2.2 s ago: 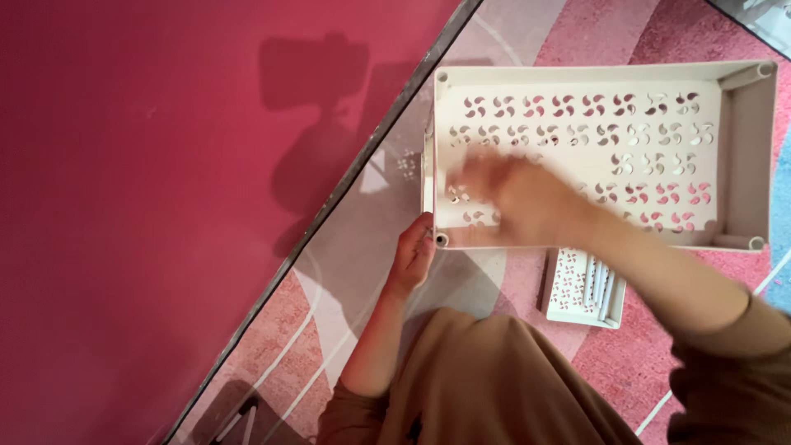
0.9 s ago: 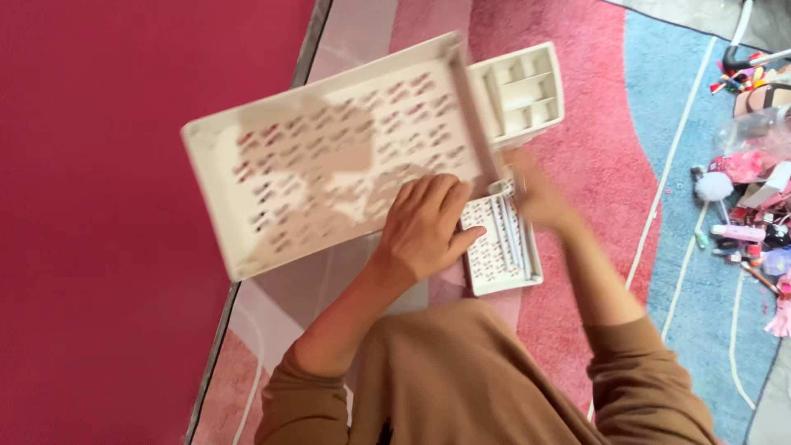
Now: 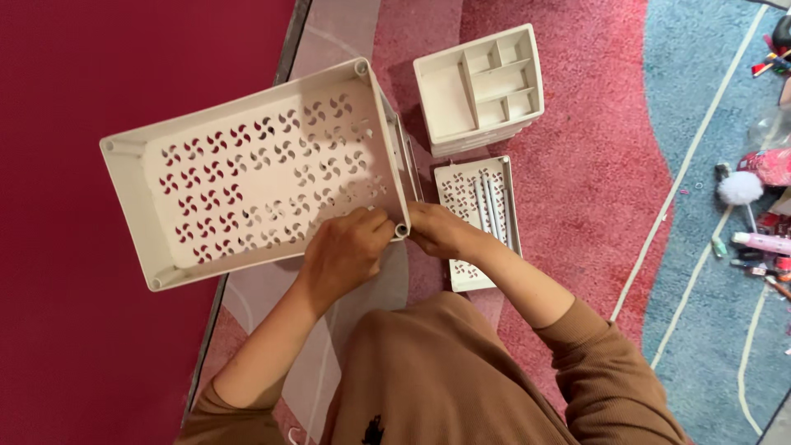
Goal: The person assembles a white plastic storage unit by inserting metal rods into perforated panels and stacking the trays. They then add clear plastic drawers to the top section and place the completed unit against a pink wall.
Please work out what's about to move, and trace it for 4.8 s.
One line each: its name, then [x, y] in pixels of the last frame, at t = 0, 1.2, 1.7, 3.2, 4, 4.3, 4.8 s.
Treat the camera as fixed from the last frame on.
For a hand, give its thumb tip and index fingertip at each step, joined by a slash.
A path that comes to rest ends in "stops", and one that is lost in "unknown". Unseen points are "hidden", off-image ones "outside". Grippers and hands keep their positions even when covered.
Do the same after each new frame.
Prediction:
white perforated plastic tray: [262, 179] [253, 190] [275, 175] [284, 190] [279, 180] [273, 184] [279, 188]
left hand: [375, 240]/[380, 240] [364, 57]/[357, 78] [254, 196]/[196, 143] [222, 253]/[156, 151] [223, 244]/[151, 138] [213, 247]/[140, 137] [203, 182]/[166, 122]
right hand: [403, 234]/[398, 229] [365, 113]/[358, 99] [337, 164]/[349, 88] [343, 213]/[317, 100] [333, 122]/[309, 72] [336, 173]/[301, 77] [296, 133]/[272, 95]

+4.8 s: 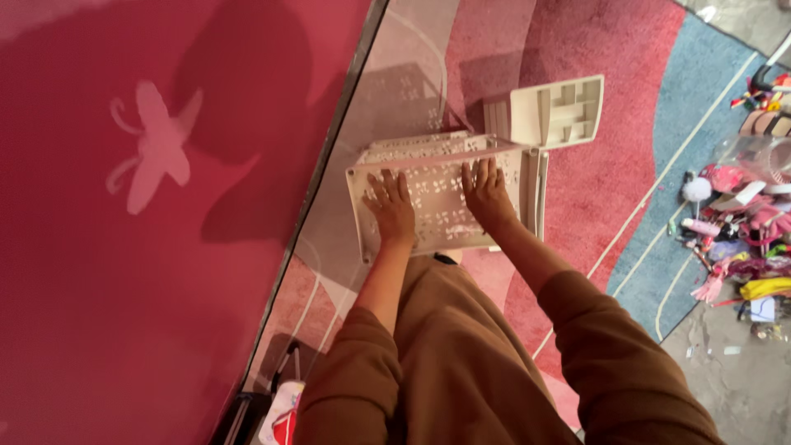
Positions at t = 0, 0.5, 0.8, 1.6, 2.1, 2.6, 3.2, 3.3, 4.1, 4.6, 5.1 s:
white perforated plastic tray: [439, 201] [434, 202] [434, 196] [427, 199] [425, 183] stops
gray metal rod: hidden hidden hidden hidden hidden hidden hidden hidden [647, 261] [609, 261] [598, 255]
left hand: [400, 196]/[397, 163] [407, 244]/[390, 180] [385, 231]/[376, 195] [393, 232]/[376, 198] [538, 303]/[541, 290] [515, 275]/[513, 259] [512, 243]/[504, 225] [514, 241]/[505, 226] [575, 283]/[579, 268] [536, 260]/[532, 246] [533, 255]/[531, 244]
right hand: [475, 182]/[467, 158] [478, 215]/[472, 168] [507, 203]/[510, 179] [503, 218]/[501, 199] [605, 291]/[606, 275] [563, 273]/[562, 265] [530, 233]/[544, 224] [531, 227]/[543, 222] [630, 294]/[630, 290] [623, 260]/[620, 262] [602, 254]/[596, 258]

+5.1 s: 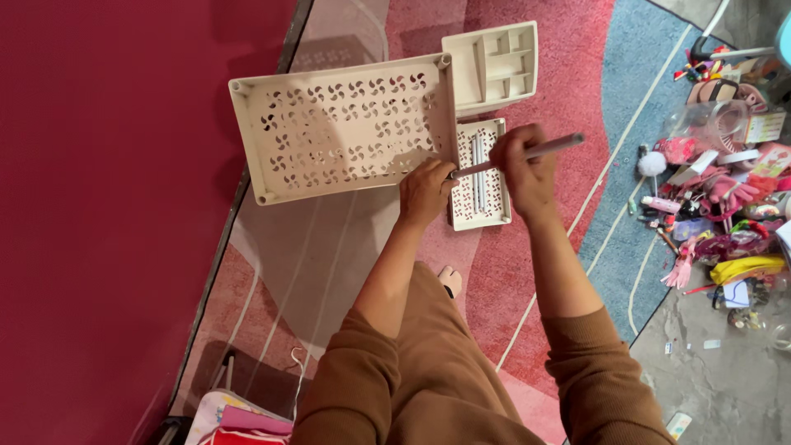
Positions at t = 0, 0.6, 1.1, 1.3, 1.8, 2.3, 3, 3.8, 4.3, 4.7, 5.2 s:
gray metal rod: [515, 156] [486, 183] [475, 183] [467, 157] stops
gray metal rod: hidden hidden hidden hidden hidden hidden [555, 186] [311, 136] [429, 23] [509, 16] [460, 33]
gray metal rod: hidden hidden hidden hidden hidden hidden hidden [269, 116] [309, 77] outside outside
gray metal rod: hidden hidden hidden hidden hidden hidden hidden [273, 130] [309, 86] [305, 14] [305, 14]
left hand: [456, 181]/[452, 168] [454, 179]/[450, 167] [451, 173]/[446, 167] [451, 184]/[447, 165] [499, 234]/[497, 217] [468, 224]/[464, 215] [517, 240]/[514, 232] [340, 153]/[350, 145] [349, 108]/[347, 106] [376, 113]/[371, 115] [443, 17]/outside
right hand: [510, 138]/[507, 150] [471, 166]/[471, 183] [456, 173]/[459, 170] [507, 194]/[506, 171] [522, 229]/[522, 224] [490, 219]/[503, 212] [538, 220]/[538, 219] [367, 172]/[366, 149] [410, 25]/[412, 22] [455, 4]/outside outside

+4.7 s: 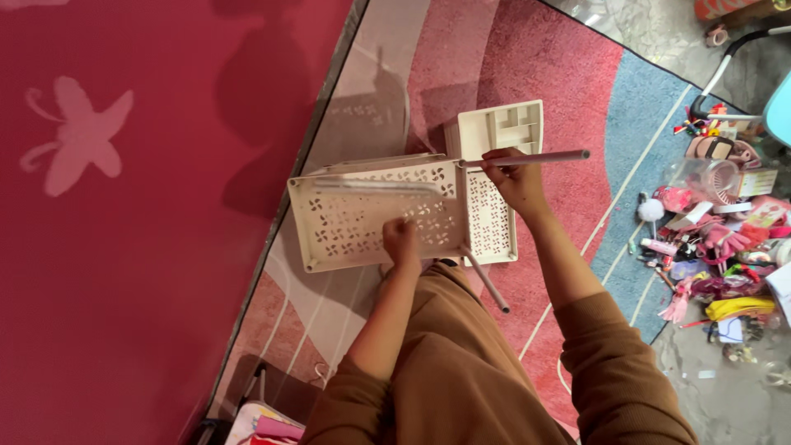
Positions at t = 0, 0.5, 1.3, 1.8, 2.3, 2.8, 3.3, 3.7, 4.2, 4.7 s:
gray metal rod: [525, 158] [485, 171] [488, 161] [513, 168] stops
gray metal rod: [374, 184] [374, 184] [374, 184] [371, 193] [308, 225] [306, 174] [284, 208] [290, 204] [274, 213] [274, 213]
gray metal rod: [374, 190] [374, 190] [374, 190] [374, 190] hidden hidden hidden hidden [376, 248] [333, 312]
left hand: [412, 220]/[408, 219] [472, 160]/[459, 143] [470, 166]/[456, 141] [360, 204]/[360, 197] [301, 238]/[301, 228] [306, 217]/[292, 196] [306, 218]/[303, 198] [304, 217]/[300, 195] [316, 300]/[299, 269] [311, 308]/[302, 289]
right hand: [484, 165]/[486, 157] [471, 162]/[474, 162] [466, 155]/[468, 153] [501, 196]/[528, 167] [346, 222]/[342, 214] [296, 187]/[298, 181] [281, 202]/[285, 196] [282, 201]/[292, 194] [376, 260]/[375, 257] [324, 316]/[326, 311]

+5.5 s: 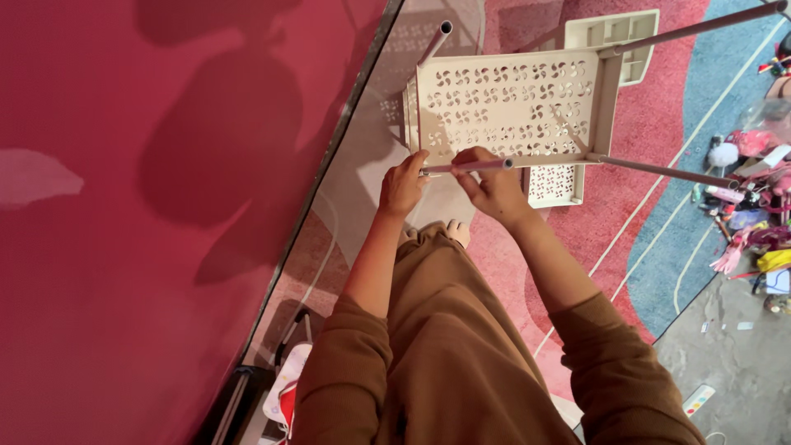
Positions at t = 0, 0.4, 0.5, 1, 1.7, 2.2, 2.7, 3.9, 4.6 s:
white perforated plastic tray: [554, 183] [554, 183] [554, 183] [554, 183] [554, 183] [554, 183] [554, 183] [582, 202] [722, 220]
gray metal rod: [466, 167] [461, 181] [463, 183] [435, 193] [417, 177] [429, 181] stops
left hand: [428, 178]/[426, 152] [424, 177]/[421, 151] [424, 176]/[422, 150] [419, 175]/[420, 157] [413, 164]/[416, 147] [462, 223]/[456, 218] [563, 234]/[565, 217] [557, 230]/[556, 228] [616, 260]/[613, 229]
right hand: [455, 171]/[460, 164] [449, 184]/[454, 177] [450, 187]/[455, 180] [421, 191]/[428, 182] [420, 181]/[422, 168] [553, 239]/[558, 230] [627, 253]/[632, 246] [591, 250]/[591, 251] [781, 310]/[779, 302]

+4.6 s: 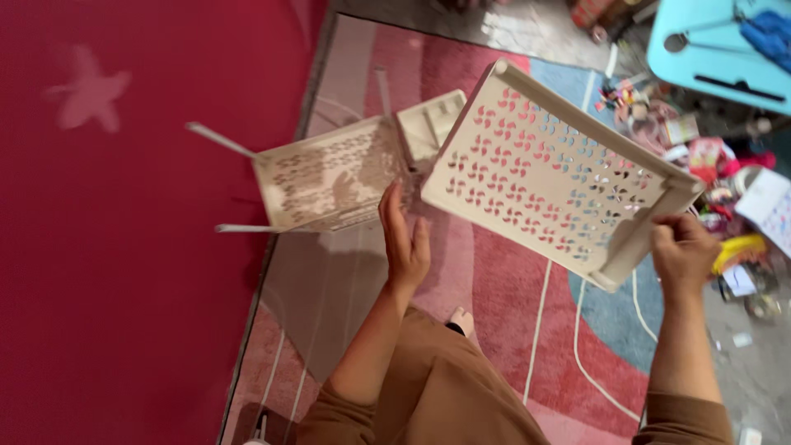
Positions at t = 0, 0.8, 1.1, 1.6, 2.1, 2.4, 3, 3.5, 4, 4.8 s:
white perforated plastic tray: [559, 173] [302, 117] [301, 102] [303, 83] [304, 89] [310, 95] [308, 99] [278, 123] [282, 131] [268, 128]
left hand: [419, 218]/[397, 189] [182, 174]/[189, 161] [196, 160]/[204, 160] [177, 78]/[190, 83] [184, 87]/[180, 78] [192, 97]/[189, 83] [192, 120]/[193, 117] [223, 224]/[242, 210] [232, 223]/[245, 212] [198, 215]/[192, 205]
right hand: [663, 228]/[657, 221] [392, 104]/[385, 60] [391, 73]/[379, 36] [385, 41]/[376, 12] [386, 43]/[377, 24] [387, 45]/[386, 31] [387, 54]/[390, 37] [227, 212]/[193, 204] [220, 219]/[197, 211] [225, 230]/[212, 208]

